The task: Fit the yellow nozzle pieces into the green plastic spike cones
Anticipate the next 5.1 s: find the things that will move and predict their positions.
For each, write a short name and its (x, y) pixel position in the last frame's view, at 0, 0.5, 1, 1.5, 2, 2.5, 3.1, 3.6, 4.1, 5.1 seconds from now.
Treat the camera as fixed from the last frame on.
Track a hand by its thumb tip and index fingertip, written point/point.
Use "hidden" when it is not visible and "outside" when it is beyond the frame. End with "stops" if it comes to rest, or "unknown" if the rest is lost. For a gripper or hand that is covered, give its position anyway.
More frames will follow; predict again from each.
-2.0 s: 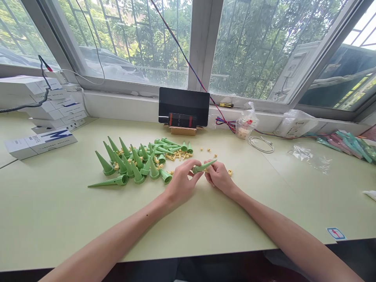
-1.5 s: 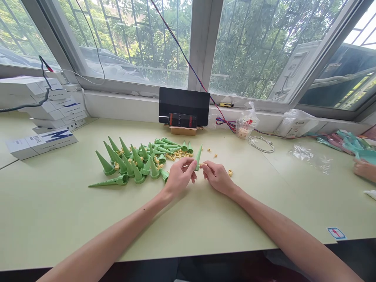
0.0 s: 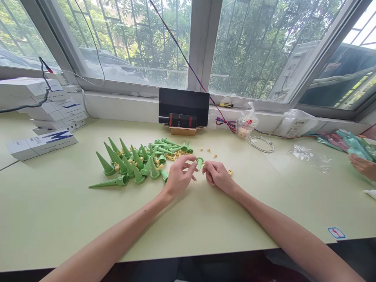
left hand: (199, 163)/(199, 160) (200, 161)/(197, 161) (199, 165)/(196, 160) (200, 166)/(199, 159) (203, 169)/(202, 156) (197, 160)/(199, 167) (197, 161)/(197, 169) (198, 162)/(194, 172) (201, 166)/(199, 167) (200, 169)/(200, 158)

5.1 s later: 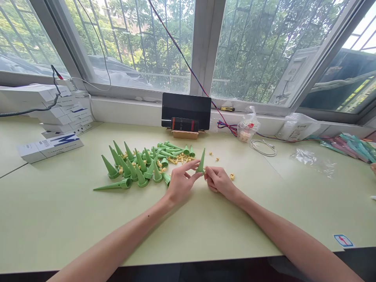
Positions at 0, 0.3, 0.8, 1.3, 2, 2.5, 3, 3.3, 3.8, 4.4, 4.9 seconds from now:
green plastic spike cone: (201, 165) (201, 166) (201, 166) (201, 173) (200, 175) (200, 175) (201, 175) (201, 172) (203, 169) (200, 171) (200, 172)
left hand: (202, 172)/(202, 161) (202, 172)/(203, 162) (201, 170)/(201, 160) (204, 166)/(203, 168) (202, 169)/(202, 165) (203, 171)/(202, 167) (201, 172)/(203, 169) (201, 173)/(203, 174) (201, 173)/(203, 178) (198, 162)/(198, 165) (200, 164)/(198, 175)

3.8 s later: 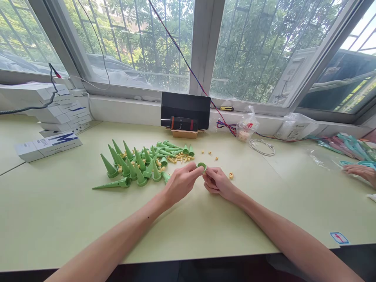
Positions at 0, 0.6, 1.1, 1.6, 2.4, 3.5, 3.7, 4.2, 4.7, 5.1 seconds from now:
left hand: (200, 172)/(202, 177) (197, 161)/(198, 164) (199, 164)/(197, 174) (200, 167)/(198, 175) (202, 171)/(201, 170) (201, 164)/(201, 175) (202, 164)/(201, 175) (202, 167)/(200, 176) (203, 168)/(195, 176) (201, 169)/(195, 176)

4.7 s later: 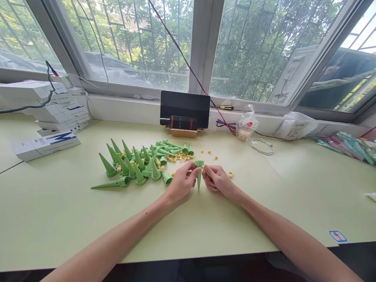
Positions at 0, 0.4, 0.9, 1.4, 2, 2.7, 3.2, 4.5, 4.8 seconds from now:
green plastic spike cone: (199, 172) (199, 171) (200, 169) (203, 166) (199, 171) (199, 174) (200, 176) (195, 174) (194, 178)
left hand: (202, 168)/(194, 175) (201, 168)/(195, 175) (201, 169)/(200, 174) (201, 171)/(201, 175) (203, 168)/(199, 167) (204, 168)/(198, 168) (202, 167)/(197, 171) (201, 167)/(197, 167) (195, 170)/(193, 170)
right hand: (204, 165)/(206, 179) (205, 165)/(207, 180) (207, 164)/(208, 180) (206, 166)/(211, 179) (205, 163)/(209, 177) (204, 166)/(208, 179) (202, 168)/(206, 180) (205, 164)/(211, 181) (213, 157)/(214, 173)

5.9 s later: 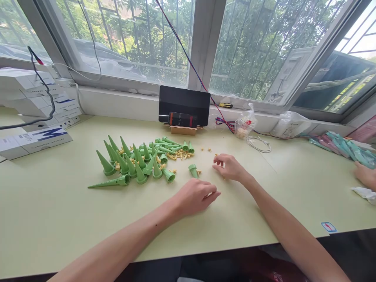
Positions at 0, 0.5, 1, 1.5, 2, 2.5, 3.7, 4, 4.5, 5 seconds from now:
left hand: (218, 193)/(207, 202) (217, 192)/(206, 202) (216, 191)/(205, 201) (202, 166)/(200, 166) (202, 168)/(199, 175) (201, 167)/(198, 175) (200, 166)/(197, 174) (198, 168)/(199, 164) (197, 172)/(196, 170) (195, 165)/(195, 163)
right hand: (215, 165)/(215, 166) (218, 167)/(218, 167) (214, 164)/(216, 168) (206, 164)/(207, 170) (206, 164)/(205, 171) (205, 166)/(203, 170) (206, 165)/(204, 169) (210, 159)/(210, 166) (209, 159)/(209, 162) (207, 162)/(207, 166)

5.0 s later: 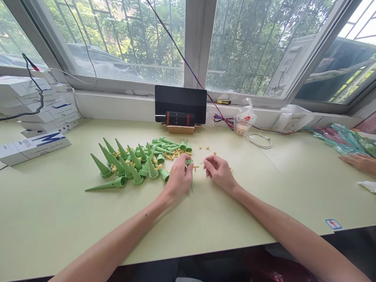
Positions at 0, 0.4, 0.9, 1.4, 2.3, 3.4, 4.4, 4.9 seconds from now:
left hand: (192, 164)/(192, 162) (192, 163)/(192, 162) (194, 163)/(192, 162) (196, 163)/(193, 162) (197, 164)/(193, 159) stops
right hand: (204, 160)/(204, 165) (204, 162)/(203, 165) (203, 162)/(203, 165) (202, 165)/(201, 166) (201, 166)/(201, 166) (201, 165)/(201, 167) (202, 162)/(205, 174) (201, 166)/(201, 166)

